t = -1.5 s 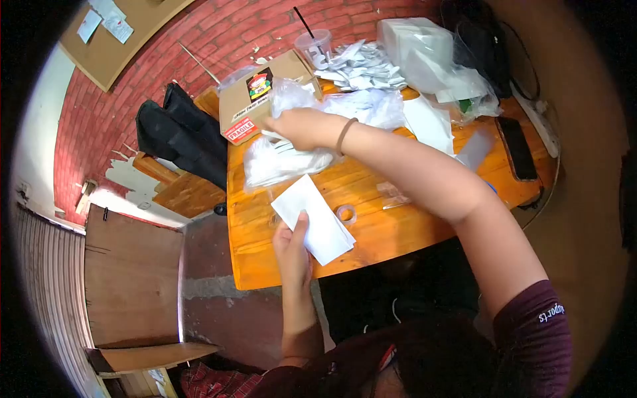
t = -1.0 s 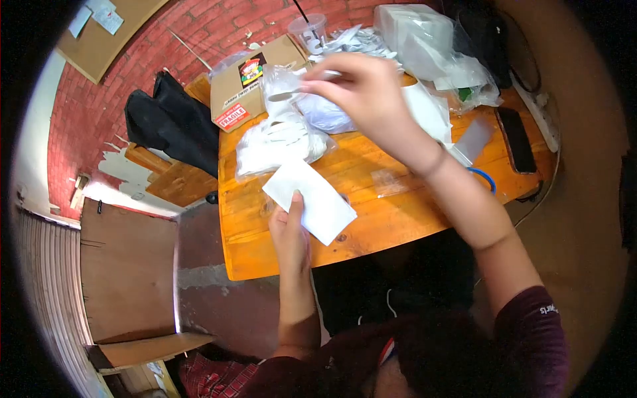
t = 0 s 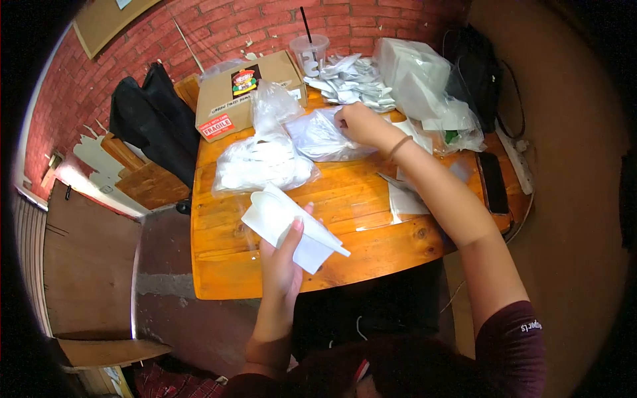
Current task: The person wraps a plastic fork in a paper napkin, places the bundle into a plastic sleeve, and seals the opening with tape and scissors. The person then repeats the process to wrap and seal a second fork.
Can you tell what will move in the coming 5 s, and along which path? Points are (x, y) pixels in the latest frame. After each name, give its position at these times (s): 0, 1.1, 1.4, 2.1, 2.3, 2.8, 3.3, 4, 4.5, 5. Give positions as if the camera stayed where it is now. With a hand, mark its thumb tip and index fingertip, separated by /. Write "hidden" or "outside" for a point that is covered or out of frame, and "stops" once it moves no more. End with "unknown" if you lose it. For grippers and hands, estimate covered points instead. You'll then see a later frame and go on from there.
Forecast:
white paper napkin: (291, 229) (356, 205) (373, 213) (372, 209) (366, 205) (365, 208) (370, 205) (373, 209) (368, 215) (358, 216)
white plastic spoon: (297, 225) (371, 201) (388, 209) (386, 218) (383, 201) (380, 203) (382, 194) (378, 206) (375, 208) (360, 209)
white plastic fork: hidden (385, 208) (400, 215) (389, 209) (377, 202) (373, 203) (379, 196) (373, 207) (370, 209) (357, 213)
left hand: (300, 222)/(288, 202) (377, 213)/(374, 204) (390, 221)/(387, 210) (392, 221)/(384, 208) (386, 212)/(374, 199) (383, 211)/(367, 195) (330, 207)/(359, 183) (366, 201)/(346, 168) (357, 203)/(358, 176) (333, 200)/(333, 169)
right hand: (343, 126)/(341, 124) (384, 211)/(384, 190) (400, 211)/(407, 197) (404, 223)/(411, 211) (399, 238)/(405, 221) (404, 234)/(406, 220) (409, 230)/(413, 218) (404, 235)/(408, 223) (399, 233)/(402, 221) (387, 239)/(389, 228)

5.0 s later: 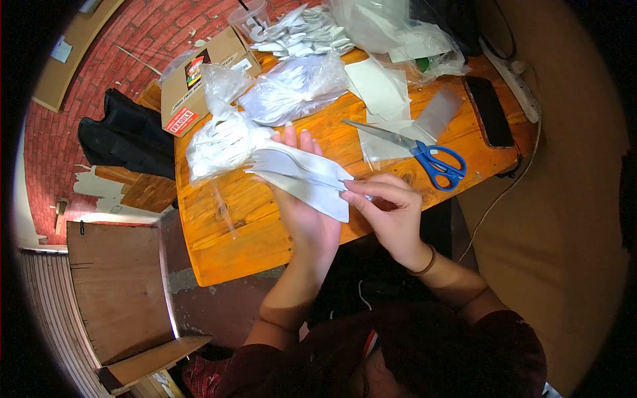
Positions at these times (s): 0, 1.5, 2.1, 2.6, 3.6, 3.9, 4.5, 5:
white paper napkin: (306, 178) (300, 180) (307, 184) (335, 189) (338, 198) (335, 182) (359, 138) (374, 155)
white plastic fork: (308, 174) (297, 181) (303, 185) (335, 191) (338, 200) (337, 186) (360, 142) (375, 155)
left hand: (266, 169)/(272, 133) (257, 183)/(267, 163) (265, 161)/(277, 156) (315, 168)/(336, 164) (282, 149)/(302, 180) (305, 151)/(321, 151) (354, 171)/(353, 175) (346, 180)/(352, 196)
right hand: (350, 197)/(350, 185) (367, 167)/(358, 147) (357, 189)/(353, 187) (348, 203)/(338, 191) (344, 209)/(338, 197) (349, 194)/(343, 186) (362, 152)/(358, 144) (372, 126)/(367, 131)

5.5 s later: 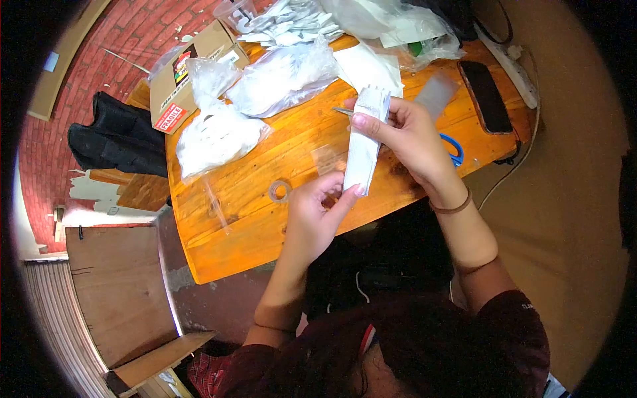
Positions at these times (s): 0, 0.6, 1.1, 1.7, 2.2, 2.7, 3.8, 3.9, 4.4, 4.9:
white paper napkin: (365, 141) (349, 135) (342, 135) (475, 117) (502, 133) (417, 134) (442, 112) (432, 123) (500, 98) (488, 46)
white plastic fork: (365, 141) (349, 135) (342, 135) (473, 119) (501, 134) (414, 140) (441, 113) (428, 123) (498, 101) (485, 51)
clear plastic sleeve: (332, 159) (332, 159) (332, 159) (344, 162) (351, 163) (380, 140) (314, 129) (314, 133) (314, 195) (332, 213)
left hand: (355, 190)/(354, 184) (358, 192)/(357, 182) (361, 191)/(357, 181) (381, 156)/(372, 136) (362, 148)/(349, 132) (373, 149)/(369, 147) (274, 136)/(281, 127) (255, 138)/(259, 122) (310, 147)/(247, 105) (362, 177)/(299, 116)
right hand: (353, 119)/(353, 121) (348, 144)/(348, 133) (345, 152)/(350, 148) (476, 123)/(471, 118) (506, 137)/(500, 132) (426, 137)/(406, 131) (453, 117)/(438, 100) (440, 129)/(426, 112) (505, 111)/(497, 92) (502, 73)/(462, 25)

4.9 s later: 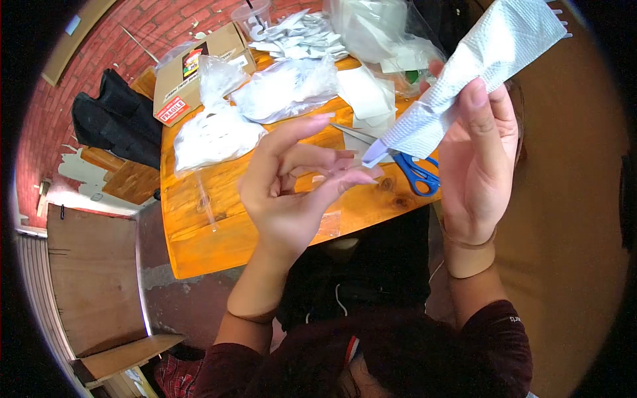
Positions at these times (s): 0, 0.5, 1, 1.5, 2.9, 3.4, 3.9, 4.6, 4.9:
white paper napkin: (472, 76) (465, 73) (463, 72) (455, 82) (451, 70) (424, 74) (401, 78) (414, 78) (413, 79)
white plastic fork: (469, 80) (463, 77) (461, 76) (452, 87) (447, 76) (422, 79) (400, 84) (413, 84) (411, 85)
clear plastic sleeve: (333, 201) (353, 210) (349, 202) (345, 206) (354, 200) (349, 203) (352, 203) (345, 203) (342, 209)
left hand: (357, 179)/(313, 117) (363, 188)/(308, 119) (371, 205)/(305, 123) (365, 193)/(303, 118) (375, 210)/(310, 118) (362, 186)/(311, 114) (361, 186)/(323, 117) (351, 179)/(312, 124) (350, 179)/(322, 138)
right hand: (481, 96)/(454, 59) (466, 84)/(456, 66) (462, 83)/(453, 70) (452, 94)/(445, 79) (441, 85)/(431, 69) (422, 85)/(416, 71) (403, 97)/(399, 88) (422, 95)/(413, 79) (420, 93)/(411, 74)

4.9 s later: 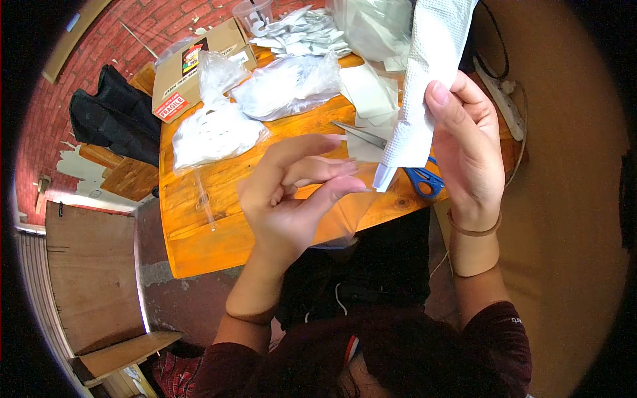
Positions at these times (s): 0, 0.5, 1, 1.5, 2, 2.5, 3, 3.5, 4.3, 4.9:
white paper napkin: (423, 80) (453, 77) (414, 82) (392, 87) (368, 98) (361, 105) (380, 96) (366, 114) (363, 144) (362, 188)
white plastic fork: (421, 86) (450, 82) (412, 87) (391, 91) (367, 100) (360, 107) (379, 98) (364, 116) (361, 144) (362, 188)
clear plastic sleeve: (346, 213) (361, 207) (358, 208) (356, 206) (355, 207) (350, 203) (351, 200) (351, 203) (356, 201) (362, 194)
left hand: (355, 181)/(326, 138) (363, 190)/(337, 154) (355, 180)/(331, 141) (356, 180)/(330, 132) (366, 177)/(334, 129) (360, 163)/(326, 121) (347, 159)/(343, 141) (357, 157)/(350, 140) (360, 153)/(354, 131) (358, 151)/(346, 124)
right hand: (430, 95)/(421, 74) (460, 83)/(444, 65) (413, 102)/(411, 87) (392, 116)/(391, 96) (370, 124)/(369, 109) (363, 126)/(361, 117) (378, 113)/(375, 106) (369, 132)/(368, 113) (375, 118)/(377, 84) (372, 134)/(371, 118)

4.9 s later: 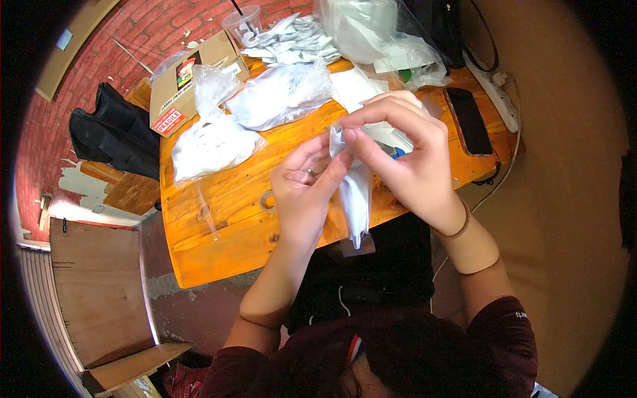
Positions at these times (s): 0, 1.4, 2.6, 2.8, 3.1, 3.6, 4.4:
white paper napkin: (353, 191) (364, 196) (362, 208) (336, 219) (344, 200) (338, 154) (324, 166)
white plastic fork: (353, 191) (364, 196) (362, 208) (336, 219) (344, 200) (338, 154) (324, 166)
clear plastic sleeve: (354, 197) (361, 158) (367, 182) (346, 189) (352, 172) (338, 145) (325, 185)
left hand: (348, 155)/(335, 129) (353, 130)/(350, 90) (375, 143)/(382, 146) (372, 144)/(376, 144) (369, 144)/(371, 140) (329, 125)/(335, 113) (326, 220)/(320, 211)
right hand: (359, 137)/(357, 123) (404, 82)/(410, 57) (410, 91)/(415, 72) (387, 117)/(405, 90) (369, 94)/(380, 96) (371, 137)/(375, 58) (343, 224)/(337, 212)

